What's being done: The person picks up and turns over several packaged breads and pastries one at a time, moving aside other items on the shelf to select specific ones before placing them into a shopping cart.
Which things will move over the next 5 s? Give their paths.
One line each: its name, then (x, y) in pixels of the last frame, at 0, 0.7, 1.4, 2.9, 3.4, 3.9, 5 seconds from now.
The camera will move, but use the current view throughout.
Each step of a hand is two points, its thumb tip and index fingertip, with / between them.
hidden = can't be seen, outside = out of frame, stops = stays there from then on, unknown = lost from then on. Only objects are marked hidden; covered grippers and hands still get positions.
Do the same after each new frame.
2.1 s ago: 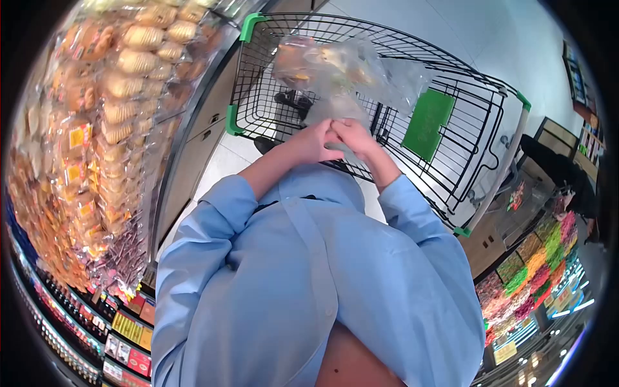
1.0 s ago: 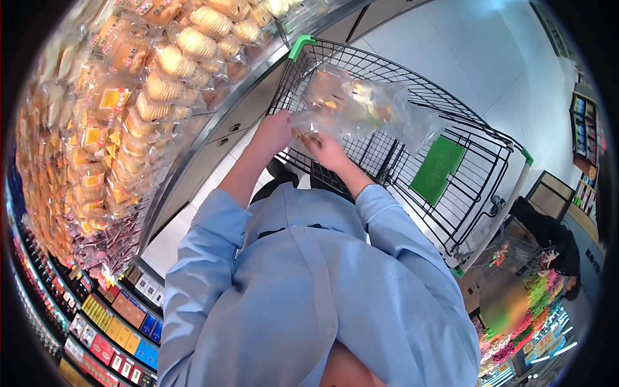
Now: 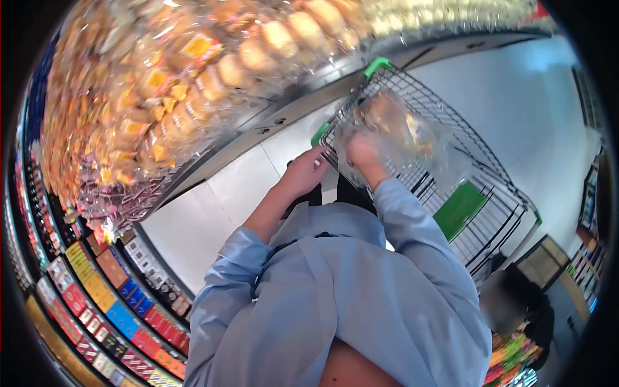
wrapped square cake with red and white label: hidden hidden hidden (166, 217) (179, 219) (174, 214) hidden
left hand: (326, 165)/(325, 150) (242, 198)/(243, 187) (253, 190)/(252, 179) (156, 247)/(133, 232) (166, 222)/(170, 202) (158, 222)/(160, 197) unknown
right hand: (351, 148)/(351, 141) (349, 139)/(353, 145) (357, 135)/(362, 132) (169, 211)/(160, 198) (182, 210)/(189, 214) (177, 198)/(193, 189) unknown

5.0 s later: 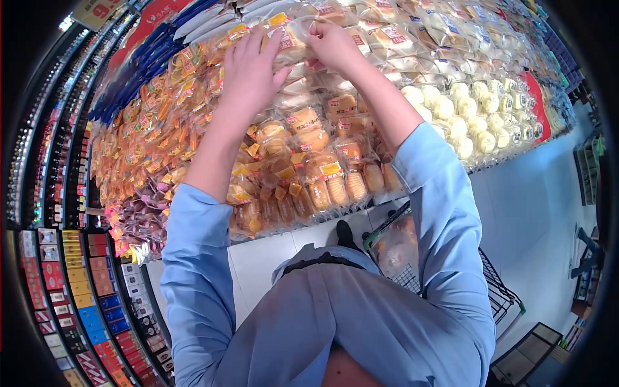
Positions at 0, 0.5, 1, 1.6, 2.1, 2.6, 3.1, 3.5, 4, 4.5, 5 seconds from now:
clear plastic bag of pastries: (397, 252) (397, 252) (397, 252) (397, 252) (426, 237) (423, 234) (427, 234) (435, 238) stops
wrapped square cake with red and white label: hidden hidden hidden hidden hidden hidden hidden (445, 242) (385, 265) (318, 261) (303, 263)
left hand: (282, 62)/(278, 29) (288, 60)/(284, 30) (314, 238)/(328, 204) (343, 272)/(354, 262) (426, 264)/(432, 255) (415, 248)/(424, 231) (418, 247)/(424, 230) (435, 236)/(428, 228) (376, 277)/(381, 257) (315, 288)/(313, 271) (285, 273)/(291, 251)
right hand: (310, 38)/(304, 41) (317, 36)/(320, 31) (427, 171)/(413, 170) (393, 284)/(395, 278) (415, 246)/(413, 243) (417, 236)/(419, 232) (425, 238)/(425, 234) (460, 246)/(462, 245) (401, 255)/(398, 234) (335, 268)/(326, 237) (331, 256)/(316, 242)

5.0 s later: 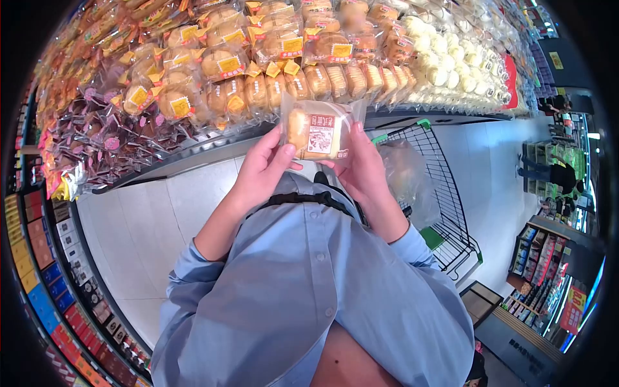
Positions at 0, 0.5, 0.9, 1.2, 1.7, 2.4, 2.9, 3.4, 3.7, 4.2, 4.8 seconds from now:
clear plastic bag of pastries: (399, 169) (399, 169) (399, 169) (399, 169) (399, 169) (399, 169) (399, 169) (399, 169) (399, 169) (394, 164) (384, 164)
wrapped square cake with red and white label: (319, 132) (294, 125) (344, 114) (387, 93) (425, 1) outside outside outside hidden hidden hidden
left hand: (294, 145)/(299, 121) (260, 113)/(266, 97) (333, 126)/(332, 97) (371, 95)/(355, 63) (433, 21)/outside unknown
right hand: (360, 121)/(331, 112) (328, 139)/(319, 131) (386, 121)/(361, 110) (411, 88)/(395, 81) (451, 5)/(443, 8) outside outside (444, 90)/(434, 88) (414, 121)/(411, 128) (403, 173)/(400, 175) (374, 169)/(373, 167)

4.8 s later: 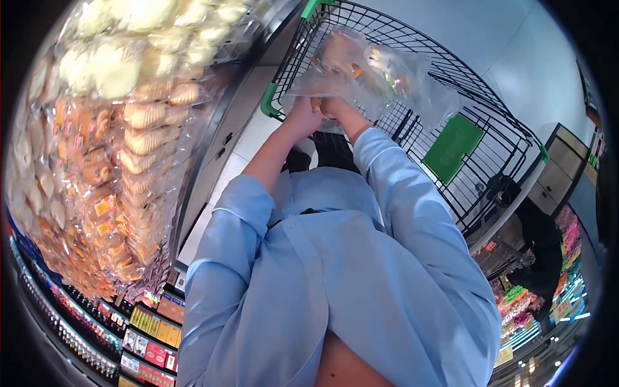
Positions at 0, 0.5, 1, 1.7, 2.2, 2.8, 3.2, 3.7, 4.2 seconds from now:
clear plastic bag of pastries: (324, 89) (323, 92) (320, 89) (343, 85) stops
wrapped ridged orange bun: hidden hidden hidden (212, 235) (195, 272) (193, 269) (198, 250) (187, 251) (159, 223)
left hand: (317, 109)/(311, 89) (313, 110)/(303, 81) (311, 113)/(306, 91) (201, 246)/(192, 210) (185, 284)/(181, 260) (200, 281)/(174, 281) (202, 259)/(159, 235) (196, 283)/(170, 240) (168, 233)/(133, 220)
right hand: (317, 105)/(319, 97) (310, 106)/(313, 95) (308, 110)/(306, 105) (237, 241)/(240, 241) (185, 276)/(178, 258) (191, 269)/(182, 250) (201, 269)/(173, 210) (182, 242)/(172, 236) (157, 224)/(160, 210)

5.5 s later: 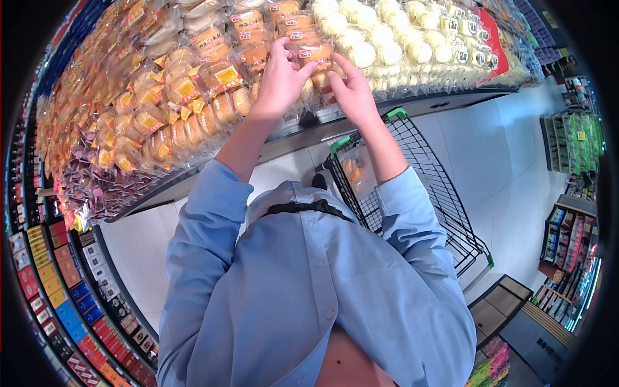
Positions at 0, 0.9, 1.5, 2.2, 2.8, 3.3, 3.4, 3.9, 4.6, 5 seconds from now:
clear plastic bag of pastries: (360, 172) (360, 172) (362, 168) (360, 164) (381, 161) stops
wrapped bread with yellow label: hidden (365, 163) (360, 163) (369, 160) (381, 157) (275, 170) (255, 180) (227, 185) (315, 156) (315, 149)
left hand: (317, 65)/(285, 40) (333, 143)/(344, 126) (351, 176)/(351, 173) (354, 175)/(358, 169) (352, 162)/(352, 145) (277, 174)/(285, 153) (264, 179)/(270, 156) (244, 186)/(245, 164) (286, 164)/(283, 141) (310, 161)/(303, 152)
right hand: (329, 74)/(332, 58) (383, 137)/(376, 141) (355, 170)/(355, 168) (351, 177)/(353, 173) (383, 168)/(384, 173) (330, 164)/(329, 158) (307, 168)/(304, 154) (279, 169)/(280, 151) (354, 140)/(319, 133) (345, 125)/(318, 136)

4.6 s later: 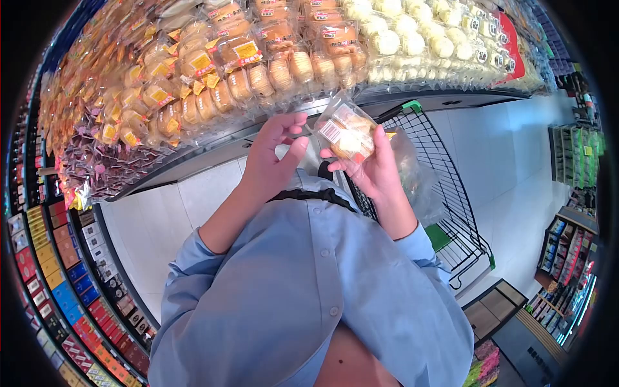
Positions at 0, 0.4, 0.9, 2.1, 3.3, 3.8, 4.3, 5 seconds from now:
wrapped bread with yellow label: (346, 134) (344, 127) (222, 118) (145, 130) (150, 113) stops
left hand: (307, 143)/(306, 119) (332, 141)/(324, 133) (250, 139)/(229, 134) (146, 99)/(141, 81) (138, 140)/(122, 118) (140, 142)/(120, 118) (152, 118)/(145, 99) (324, 153)/(337, 141)
right hand: (379, 124)/(341, 114) (370, 109)/(340, 118) (270, 122)/(273, 101) (174, 123)/(182, 103) (168, 101)/(178, 89) (174, 96)/(181, 86) (172, 99)/(177, 91) (401, 146)/(392, 148)

